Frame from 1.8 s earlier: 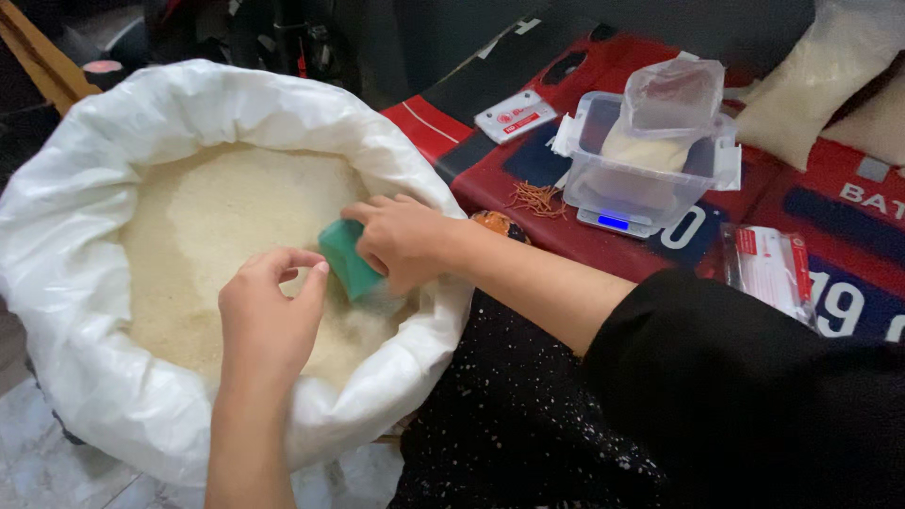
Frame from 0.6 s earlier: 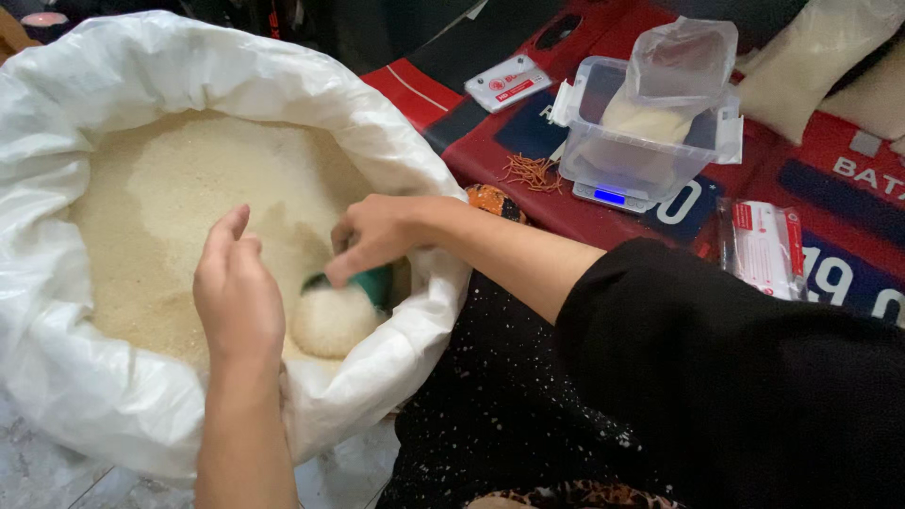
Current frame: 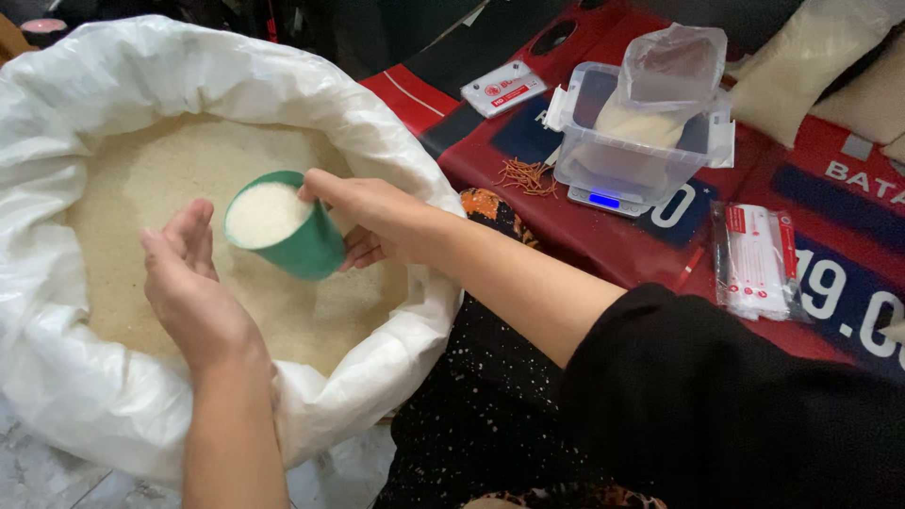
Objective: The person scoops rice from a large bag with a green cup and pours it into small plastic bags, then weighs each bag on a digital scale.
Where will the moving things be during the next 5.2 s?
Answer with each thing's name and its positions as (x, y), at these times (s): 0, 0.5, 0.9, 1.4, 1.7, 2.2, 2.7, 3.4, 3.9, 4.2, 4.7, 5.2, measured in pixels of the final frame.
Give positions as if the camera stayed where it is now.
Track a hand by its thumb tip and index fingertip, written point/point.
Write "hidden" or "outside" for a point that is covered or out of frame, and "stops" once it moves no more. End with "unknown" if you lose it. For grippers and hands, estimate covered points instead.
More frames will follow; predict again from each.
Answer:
green plastic cup: (287, 226) (276, 206) (323, 167) (711, 42) (813, 38) (776, 14) outside outside outside outside outside outside
small clear bag of rice: (652, 107) (652, 107) (652, 107) (652, 107) (657, 102) (659, 98) (667, 98) (669, 89) (659, 93) stops
left hand: (144, 239)/(197, 203) (100, 180)/(212, 135) (118, 117)/(237, 84) (579, 37)/(568, 9) (626, 81)/(642, 51) (616, 70)/(579, 69) (622, 86)/(597, 102) (630, 87)/(604, 73) (624, 86)/(605, 83) stops
right hand: (307, 189)/(315, 214) (319, 163)/(311, 190) (374, 133)/(361, 164) (788, 6)/(732, 55) outside/(837, 43) outside/(827, 10) outside outside (734, 2)/outside (729, 6)/outside (721, 13)/outside (720, 28)/outside

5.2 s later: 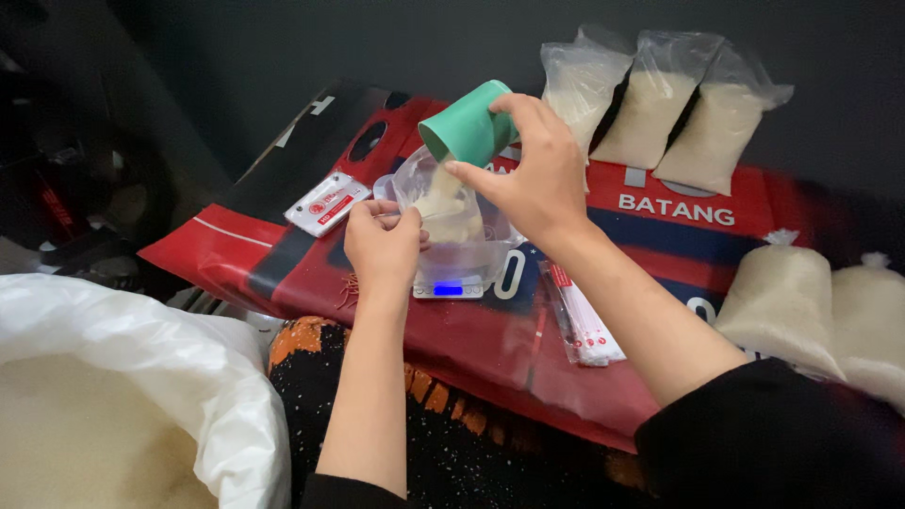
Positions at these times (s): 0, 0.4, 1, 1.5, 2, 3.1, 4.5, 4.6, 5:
green plastic cup: (467, 124) (461, 128) (445, 144) (478, 104) (51, 404) outside (499, 169) (495, 165) (488, 157)
left hand: (413, 208)/(396, 206) (414, 208)/(396, 204) (414, 209)/(396, 206) (389, 205)/(370, 205) outside outside (420, 201)/(424, 183) (409, 203)/(416, 177) (407, 182)/(418, 147)
right hand: (454, 167)/(496, 111) (451, 179)/(487, 115) (467, 203)/(459, 111) (487, 130)/(535, 91) (82, 465)/(105, 308) (7, 506)/(31, 506) (508, 163)/(545, 162) (501, 158)/(541, 157) (482, 156)/(535, 143)

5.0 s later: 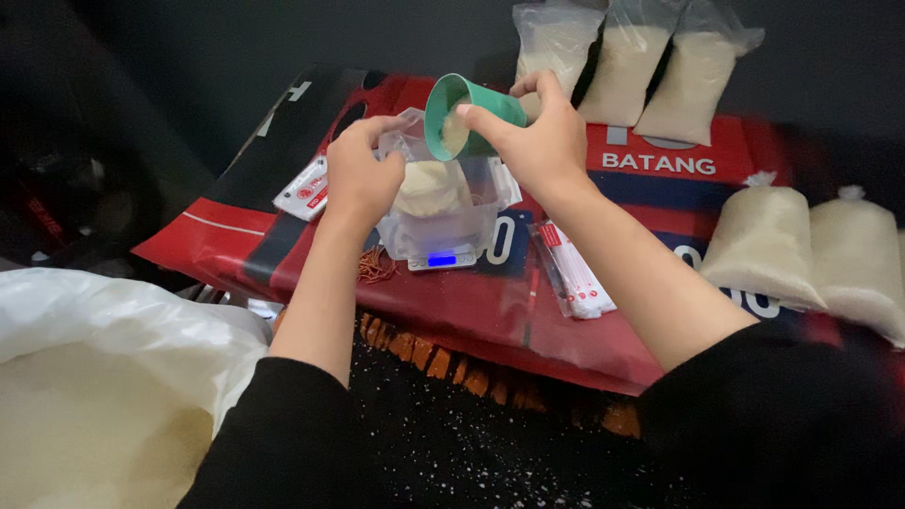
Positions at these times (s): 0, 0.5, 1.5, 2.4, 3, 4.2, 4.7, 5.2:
green plastic cup: (470, 117) (455, 92) (479, 100) (501, 144) (449, 104) (467, 102) (467, 104) (441, 104)
left hand: (392, 151)/(399, 116) (383, 171)/(369, 179) (379, 188)/(350, 182) (355, 197)/(356, 180) (381, 196)/(374, 177) (374, 189)/(366, 169) (382, 171)/(371, 150) (381, 170)/(370, 149)
right hand: (462, 115)/(515, 99) (435, 115)/(490, 65) (493, 82)/(535, 95) (512, 139)/(557, 136) (434, 139)/(480, 82) (451, 113)/(510, 82) (451, 118)/(509, 85) (426, 142)/(468, 75)

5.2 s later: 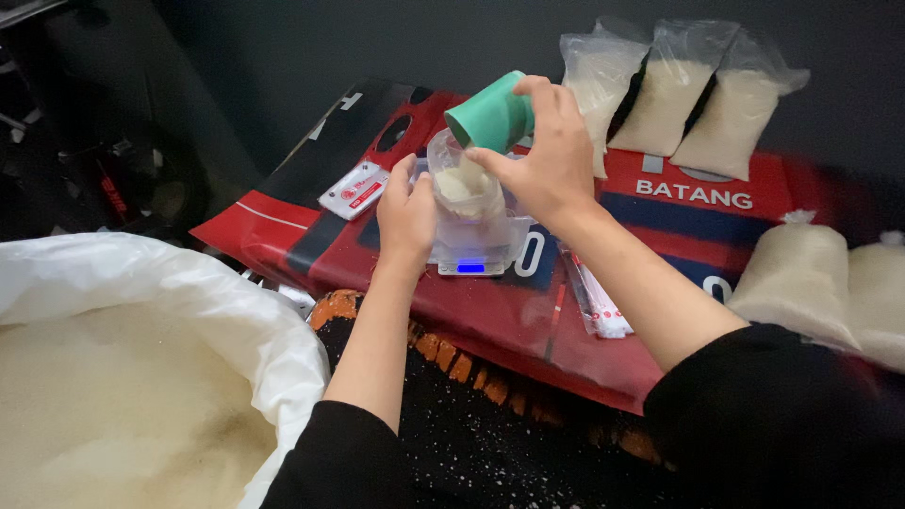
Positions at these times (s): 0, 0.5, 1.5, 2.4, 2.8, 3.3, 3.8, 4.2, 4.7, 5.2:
green plastic cup: (489, 116) (508, 116) (498, 110) (474, 111) (501, 110) (501, 109) (469, 109) (551, 122) (459, 141) (86, 369)
left hand: (424, 175)/(415, 155) (422, 177)/(415, 157) (419, 179)/(411, 160) (446, 192)/(454, 208) (444, 194)/(455, 212) (414, 201)/(429, 224) (413, 202)/(428, 222) (396, 207)/(414, 227) (279, 219)/(305, 235) outside
right hand: (471, 152)/(518, 90) (502, 120)/(555, 101) (480, 140)/(534, 91) (470, 163)/(502, 91) (498, 120)/(553, 88) (493, 145)/(544, 78) (472, 164)/(495, 81) (564, 121)/(614, 120) (491, 142)/(517, 141) (92, 409)/(114, 295)

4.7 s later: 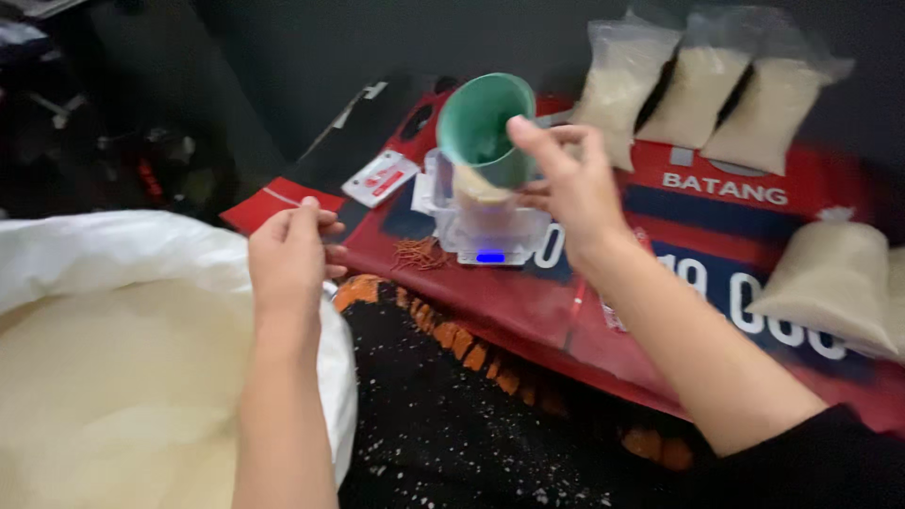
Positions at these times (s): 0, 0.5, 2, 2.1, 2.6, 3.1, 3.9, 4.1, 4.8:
green plastic cup: (488, 130) (90, 357) (230, 376) stops
small clear bag of rice: (484, 195) (484, 195) (494, 179) (492, 179) (489, 188) (493, 177) (491, 181) (488, 171) (496, 149)
left hand: (309, 202)/(333, 218) outside/(5, 377) (471, 149)/(448, 159) (476, 154)/(460, 167) (456, 141)/(446, 144) (464, 139)/(426, 139) (456, 149)/(434, 136) (451, 172)/(422, 133) (460, 97)/(470, 100)
right hand: (521, 130)/(544, 132) (132, 372)/(154, 265) (507, 162)/(518, 169) (506, 163)/(514, 168) (505, 130)/(522, 126) (516, 128)/(557, 128) (524, 138)/(543, 138) (549, 135)/(554, 111) (532, 102)/(524, 107)

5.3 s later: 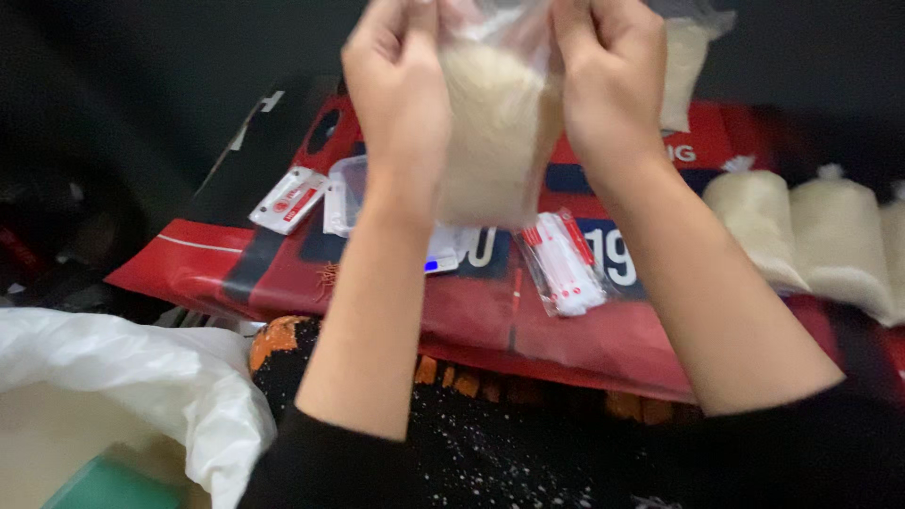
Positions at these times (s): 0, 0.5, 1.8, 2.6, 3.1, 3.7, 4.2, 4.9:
small clear bag of rice: (492, 120) (539, 255) (583, 147) (597, 62) (587, 46) (587, 54) (591, 40) (591, 79)
left hand: outside/(452, 16) (486, 211)/(502, 206) (546, 67)/(568, 74) (570, 25)/(576, 25) (584, 67)/(558, 58) (584, 66)/(543, 81) (585, 93)/(549, 92) (532, 285)/(510, 266)
right hand: outside/(541, 30) (589, 220)/(584, 224) (630, 110)/(627, 112) (634, 14)/(622, 22) (612, 73)/(610, 65) (593, 89)/(604, 89) (598, 90)/(616, 105) (571, 298)/(587, 292)

